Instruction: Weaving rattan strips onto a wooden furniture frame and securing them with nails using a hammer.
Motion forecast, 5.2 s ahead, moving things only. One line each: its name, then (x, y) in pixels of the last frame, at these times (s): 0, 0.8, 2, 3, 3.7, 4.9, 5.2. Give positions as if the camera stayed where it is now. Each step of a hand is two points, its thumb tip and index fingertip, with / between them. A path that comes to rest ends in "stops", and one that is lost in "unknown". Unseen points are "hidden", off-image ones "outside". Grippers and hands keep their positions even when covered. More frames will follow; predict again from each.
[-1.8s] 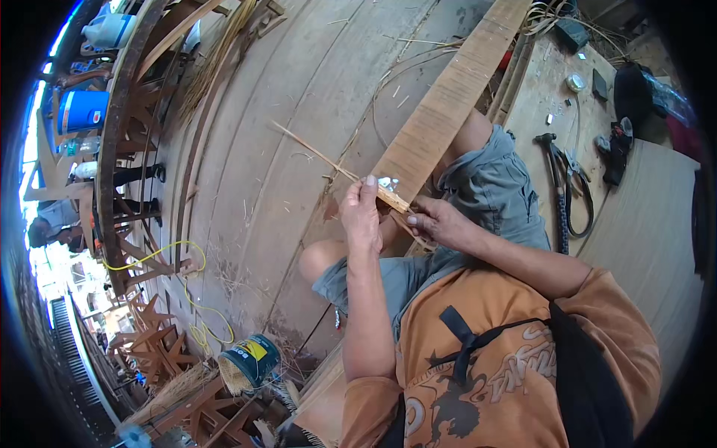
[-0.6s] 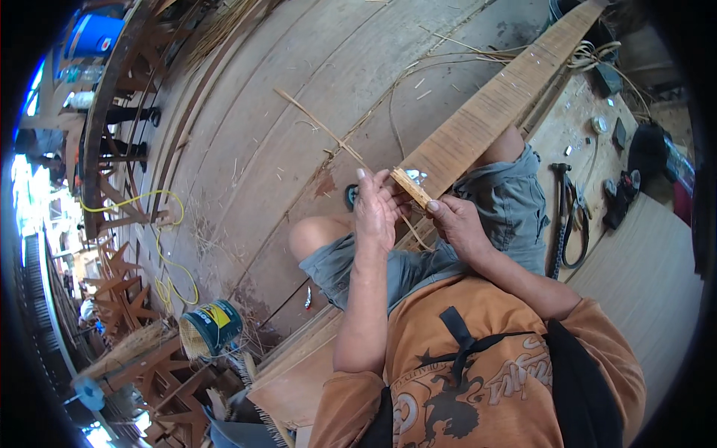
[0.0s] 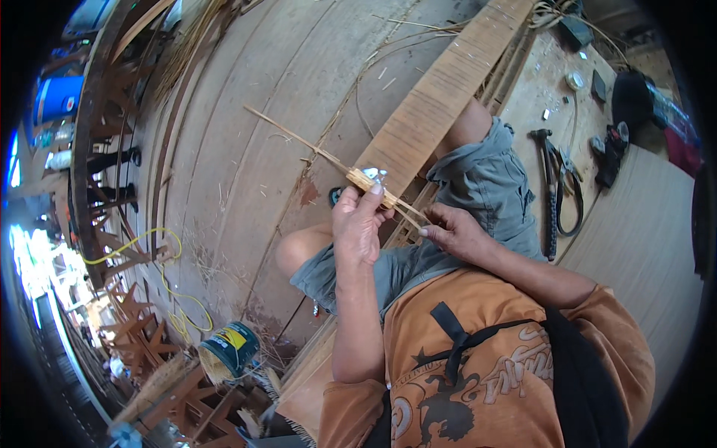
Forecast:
long thin rattan strip: (392, 204) (404, 206) (343, 156) (380, 184) (341, 150) (379, 126) (384, 120)
long tapered wooden plank: (448, 86) (445, 98) (455, 79) (456, 84) (454, 88) (459, 71) (473, 62)
left hand: (377, 184)/(375, 177) (377, 185)/(357, 169) (378, 188)/(350, 166) (380, 191)/(360, 169) (361, 170)/(357, 169) (349, 176)/(354, 177) (354, 172)/(356, 174)
right hand: (423, 220)/(420, 216) (426, 211)/(428, 197) (348, 150)/(348, 146) outside (395, 196)/(386, 179) (388, 203)/(390, 217) (392, 200)/(393, 217)

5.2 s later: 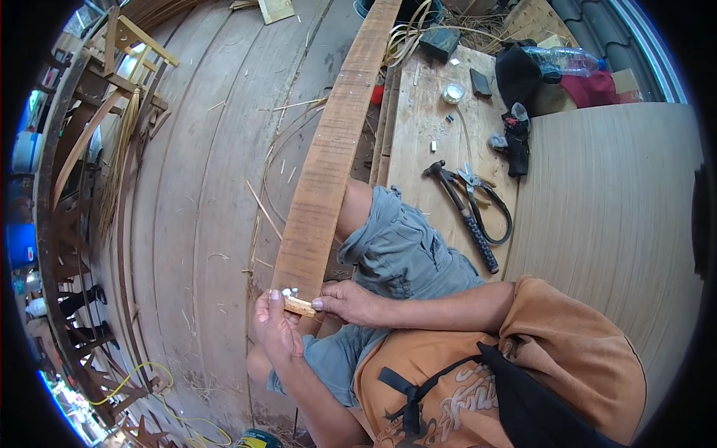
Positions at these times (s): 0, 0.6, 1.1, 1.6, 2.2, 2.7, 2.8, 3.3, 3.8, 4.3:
long thin rattan strip: (279, 235) (331, 306) (348, 311) (304, 315) (350, 250) (288, 304) (224, 242) (240, 266) (279, 239) (282, 257)
long tapered wooden plank: (336, 143) (327, 175) (326, 180) (331, 170) (320, 184) (329, 176) (331, 174) (331, 177) (341, 176) (350, 132)
left hand: (272, 291)/(276, 290) (273, 289)/(279, 284) (276, 291)/(280, 286) (275, 300)/(271, 288) (270, 290)/(267, 287) (272, 283)/(269, 283) (274, 282)/(272, 284) (275, 279)/(264, 278) (280, 284)/(292, 286) (301, 286)/(307, 279)
right hand: (312, 302)/(321, 313) (341, 316)/(349, 315) (362, 325)/(376, 333) (243, 295)/(257, 300) (378, 274)/(349, 246) (169, 261)/(194, 206) (193, 229)/(217, 200) (359, 314)/(353, 305) (318, 295)/(305, 285) (346, 312)/(332, 305)

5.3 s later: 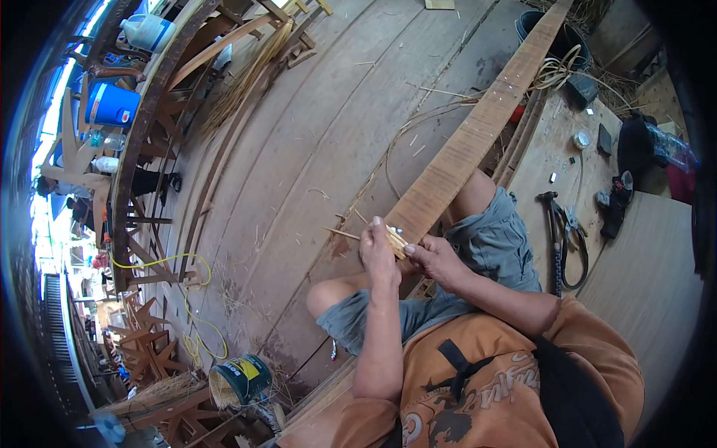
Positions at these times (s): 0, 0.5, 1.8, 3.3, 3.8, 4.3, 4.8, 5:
long thin rattan strip: (392, 237) (427, 257) (393, 228) (420, 135) (443, 181) (453, 183) (425, 212) (424, 210)
long tapered wooden plank: (475, 134) (468, 142) (469, 145) (467, 147) (469, 145) (469, 151) stops
right hand: (406, 247)/(413, 260) (438, 263)/(443, 281) (375, 208)/(371, 195) (416, 293)/(409, 281) (430, 270)/(430, 241) (417, 251)/(418, 249) (417, 248)/(420, 265) (415, 247)/(423, 264)

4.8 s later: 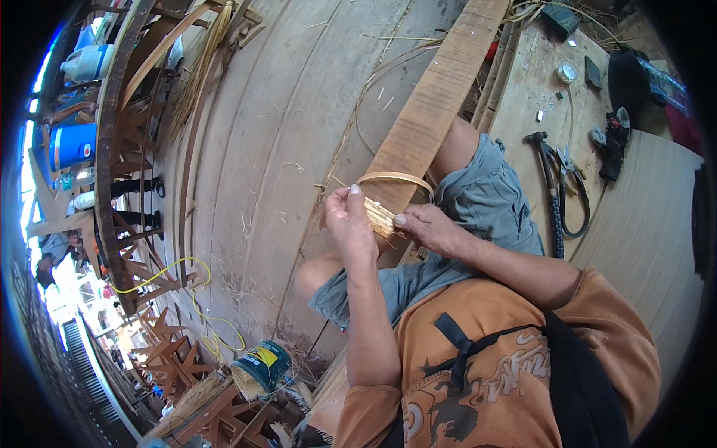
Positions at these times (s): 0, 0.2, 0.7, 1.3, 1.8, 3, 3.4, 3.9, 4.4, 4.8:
long thin rattan strip: (397, 176) (395, 174) (373, 195) (296, 199) (409, 221) (356, 186) (358, 185) (353, 182) (371, 128) (380, 142)
long tapered wooden plank: (435, 103) (432, 101) (434, 96) (440, 98) (434, 103) (439, 98) (441, 101) (444, 94) (443, 99) (449, 95)
left hand: (351, 187)/(350, 190) (350, 188)/(348, 190) (290, 206)/(310, 191) (326, 199)/(291, 199) (357, 193)/(359, 192) (357, 190)/(359, 197) (356, 186)/(359, 200) (357, 180)/(364, 191) (361, 182)/(350, 192) (362, 184)/(366, 194)
right hand: (392, 219)/(401, 235) (390, 218)/(404, 233) (389, 218)/(400, 236) (393, 215)/(399, 230) (417, 223)/(425, 238) (346, 186)/(344, 165) (347, 181)/(341, 158) (348, 177)/(338, 152) (432, 216)/(420, 201) (424, 247)/(411, 233)

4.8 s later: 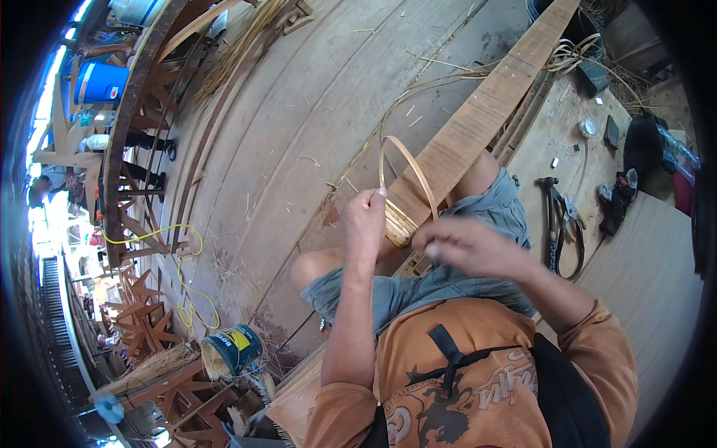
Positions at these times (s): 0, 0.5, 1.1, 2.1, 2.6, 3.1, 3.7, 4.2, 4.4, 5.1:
long thin rattan strip: (408, 155) (440, 163) (436, 193) (404, 223) (405, 225) (411, 225) (447, 251) (410, 226) (414, 221) (429, 197)
long tapered wooden plank: (477, 125) (475, 126) (477, 109) (471, 137) (467, 140) (468, 144) (466, 142) (469, 133) (479, 132) (480, 130)
left hand: (380, 190)/(381, 200) (379, 194)/(382, 201) (366, 190)/(365, 209) (380, 196)/(386, 205) (381, 195)/(384, 202) (401, 207)/(398, 196) (396, 208)/(396, 197) (387, 216)/(381, 202) (395, 202)/(392, 196) (393, 198)/(394, 194)
right hand: (430, 257)/(419, 243) (452, 262)/(440, 233) (473, 207)/(447, 173) (419, 232)/(414, 254) (415, 232)/(423, 254) (422, 231)/(427, 252) (470, 261)/(461, 277) (364, 197)/(388, 213) (364, 182)/(381, 197) (373, 176)/(385, 191)

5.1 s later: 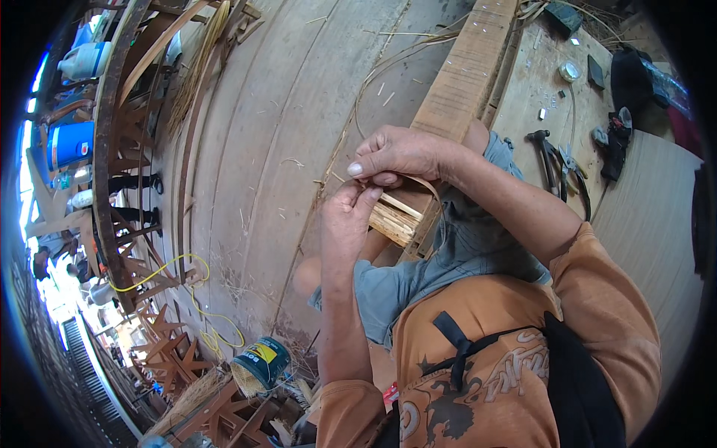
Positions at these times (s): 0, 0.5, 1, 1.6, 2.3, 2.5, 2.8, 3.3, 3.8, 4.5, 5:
long thin rattan strip: (414, 179) (402, 170) (383, 199) (281, 134) (399, 204) (424, 230) (422, 228) (416, 213) (455, 222) (430, 192) (316, 144)
left hand: (377, 188)/(378, 183) (376, 179)/(374, 176) (374, 178)/(370, 184) (375, 183)/(375, 188) (373, 181)/(386, 194) (372, 181)/(388, 193) (373, 181)/(383, 193) (400, 190)/(399, 189) (398, 197)/(394, 187) (387, 190)/(381, 179) (381, 181)/(384, 188)
right hand: (349, 170)/(366, 183) (389, 170)/(398, 189) (605, 116)/(544, 179) (429, 213)/(425, 209) (413, 223)/(406, 216) (419, 222)/(417, 236) (416, 216)/(408, 222) (414, 212)/(424, 227) (477, 234)/(478, 250) (340, 164)/(363, 177) (431, 181)/(448, 202)

